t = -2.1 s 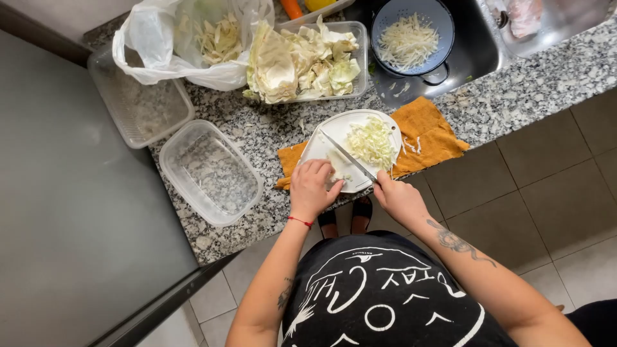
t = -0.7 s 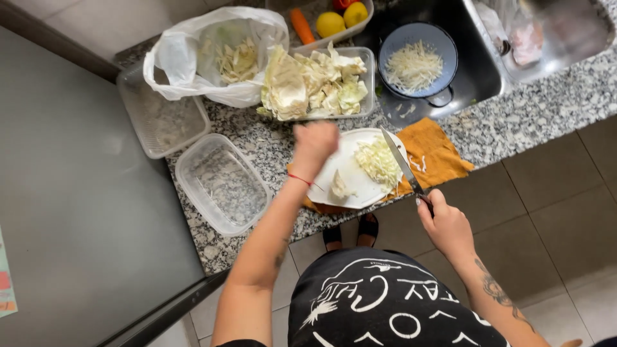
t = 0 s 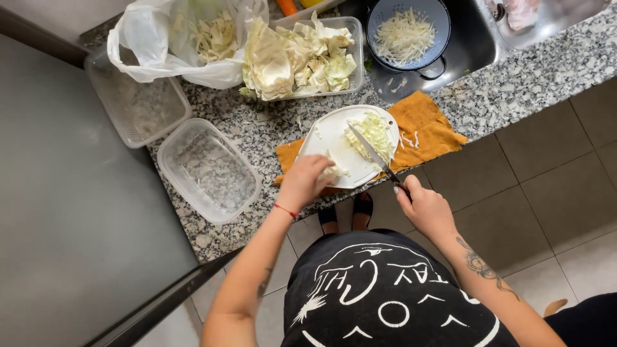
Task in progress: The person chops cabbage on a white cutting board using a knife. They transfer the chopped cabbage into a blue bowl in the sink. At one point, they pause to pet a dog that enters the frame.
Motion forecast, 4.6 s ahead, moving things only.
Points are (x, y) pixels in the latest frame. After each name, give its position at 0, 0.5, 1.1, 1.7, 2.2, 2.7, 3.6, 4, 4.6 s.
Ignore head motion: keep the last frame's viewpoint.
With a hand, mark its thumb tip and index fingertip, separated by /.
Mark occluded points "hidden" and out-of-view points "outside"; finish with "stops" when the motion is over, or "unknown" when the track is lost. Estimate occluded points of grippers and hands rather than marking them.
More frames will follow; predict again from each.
large black-handled knife: (376, 157) (369, 166) (367, 167) (359, 154) (357, 161) (354, 155) (361, 154) (354, 163) (360, 156)
small cabbage chunk: (332, 169) (350, 161) (349, 162) stops
left hand: (330, 183)/(334, 166) (353, 166)/(348, 160) (355, 167)/(349, 157) stops
right hand: (398, 192)/(408, 194) (388, 198)/(396, 199) (390, 195)/(394, 193) (381, 184)/(387, 180) (382, 191)/(386, 186) (375, 183)/(382, 182) (377, 183)/(384, 179) (377, 194)/(382, 189) (377, 185)/(384, 183)

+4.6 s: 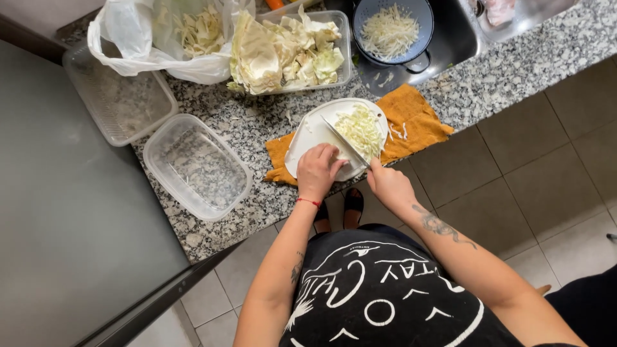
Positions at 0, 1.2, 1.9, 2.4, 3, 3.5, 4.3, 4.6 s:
large black-handled knife: (351, 147) (344, 155) (347, 155) (339, 143) (346, 155) (339, 151) (335, 149) (335, 148)
left hand: (346, 162)/(337, 152) (344, 163)/(333, 152) (337, 158)/(334, 158) (338, 167)/(333, 153) (330, 156)/(328, 148) (326, 153)/(326, 152) stops
right hand: (368, 175)/(376, 173) (364, 182)/(370, 179) (368, 184)/(373, 177) (354, 168)/(363, 164) (368, 184)/(374, 182) (360, 179)/(366, 178) (351, 175)/(357, 173) (350, 173)/(357, 170)

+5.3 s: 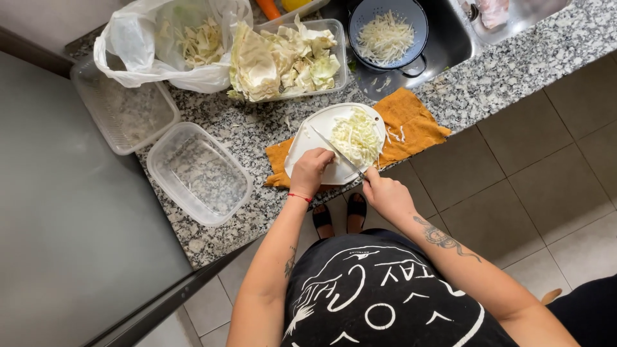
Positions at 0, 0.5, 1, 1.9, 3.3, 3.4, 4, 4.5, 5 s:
large black-handled knife: (342, 156) (341, 156) (335, 149) (335, 151) (337, 157) (337, 157) (334, 154) (333, 152) (330, 144)
right hand: (365, 185)/(373, 183) (363, 185)/(369, 181) (354, 176)/(361, 173) (352, 177)/(359, 175) (356, 184)/(364, 183) (356, 183)/(362, 182) (351, 180)/(359, 179) (351, 178)/(359, 179) (343, 169)/(350, 170)

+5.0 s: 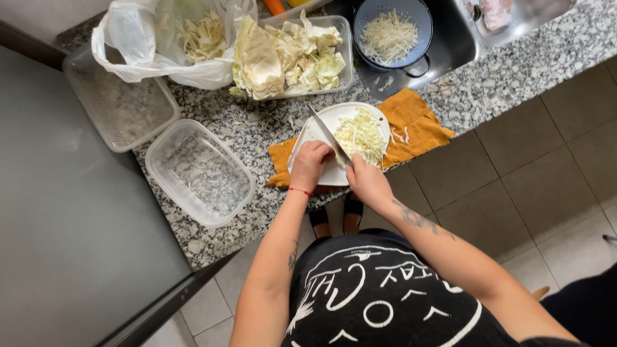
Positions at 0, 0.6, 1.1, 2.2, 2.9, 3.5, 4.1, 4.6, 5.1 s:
large black-handled knife: (335, 144) (331, 145) (339, 155) (336, 152) (362, 145) (348, 141) (386, 167) (442, 143) (487, 82)
white cutting board: (339, 145) (339, 145) (339, 145) (339, 145) (339, 145) (339, 145) (341, 145) (340, 146) (384, 101)
pile of shredded cabbage: (361, 137) (361, 137) (361, 137) (361, 137) (361, 137) (361, 137) (361, 137) (361, 137) (405, 84)
left hand: (333, 155)/(331, 156) (332, 155)/(330, 154) (328, 154)/(329, 151) (326, 151)/(326, 150) (354, 148)/(349, 149) (343, 147)/(343, 141) (327, 147)/(333, 137) (299, 142)/(293, 147) (342, 101)/(338, 117)
right hand: (348, 169)/(355, 170) (346, 169)/(352, 169) (354, 184)/(360, 183) (353, 179)/(361, 177) (377, 174)/(385, 172) (361, 166)/(371, 163) (405, 188)/(412, 168) (460, 180)/(477, 176) (492, 103)/(504, 89)

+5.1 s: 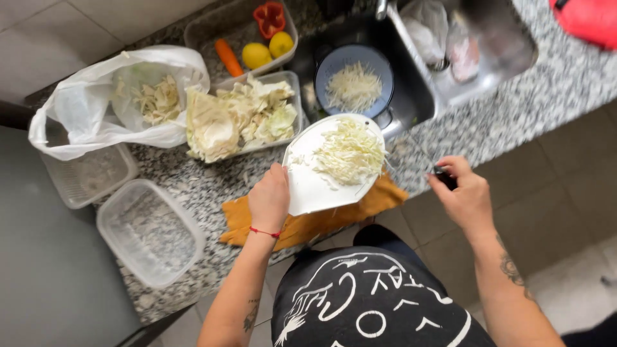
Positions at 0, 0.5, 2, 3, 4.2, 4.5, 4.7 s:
large black-handled knife: (426, 157) (434, 102) (399, 79) (447, 73) (447, 77) (409, 115) (360, 151)
white cutting board: (333, 165) (371, 139) (343, 153) (292, 190) stops
pile of shredded cabbage: (348, 152) (386, 120) (376, 68) (367, 81) (362, 76) (355, 86) (355, 86)
left hand: (284, 169)/(280, 184) (335, 152)/(335, 164) (307, 145)/(300, 164) (379, 94)/(370, 56) (379, 91)/(402, 63) (341, 176)/(338, 173) (302, 223)/(304, 221)
right hand: (431, 178)/(442, 166) (450, 119)/(452, 107) (415, 85)/(418, 84) (468, 91)/(473, 89) (465, 99)/(470, 89) (409, 156)/(422, 149) (362, 195)/(371, 182)

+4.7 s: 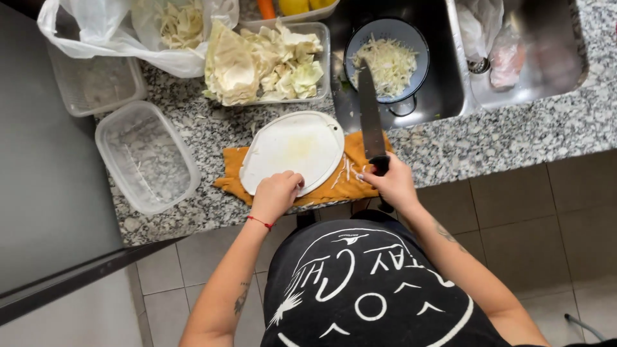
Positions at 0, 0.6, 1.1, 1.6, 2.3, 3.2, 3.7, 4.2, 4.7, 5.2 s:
large black-handled knife: (372, 130) (354, 132) (398, 71) (430, 0) (431, 31) (393, 115) (396, 138) (397, 113) (387, 109) (368, 99)
pale cabbage leaf: hidden hidden hidden hidden (276, 26) (292, 37) (291, 46) (291, 39) (321, 155) (301, 146)
left hand: (295, 189)/(298, 187) (336, 189)/(329, 183) (344, 168)/(341, 167) (374, 89)/(382, 65) (294, 50)/(293, 29) (293, 40)/(293, 36) (281, 50)/(288, 39) (290, 43)/(290, 26) (316, 153)/(319, 132) (283, 157)/(292, 123)
right hand: (362, 176)/(375, 165) (353, 175)/(361, 170) (395, 114)/(406, 111) (417, 53)/(429, 51) (407, 79)/(419, 82) (354, 152)/(369, 156) (372, 170)/(379, 176) (353, 154)/(371, 162) (329, 157)/(339, 145) (309, 139)/(328, 133)

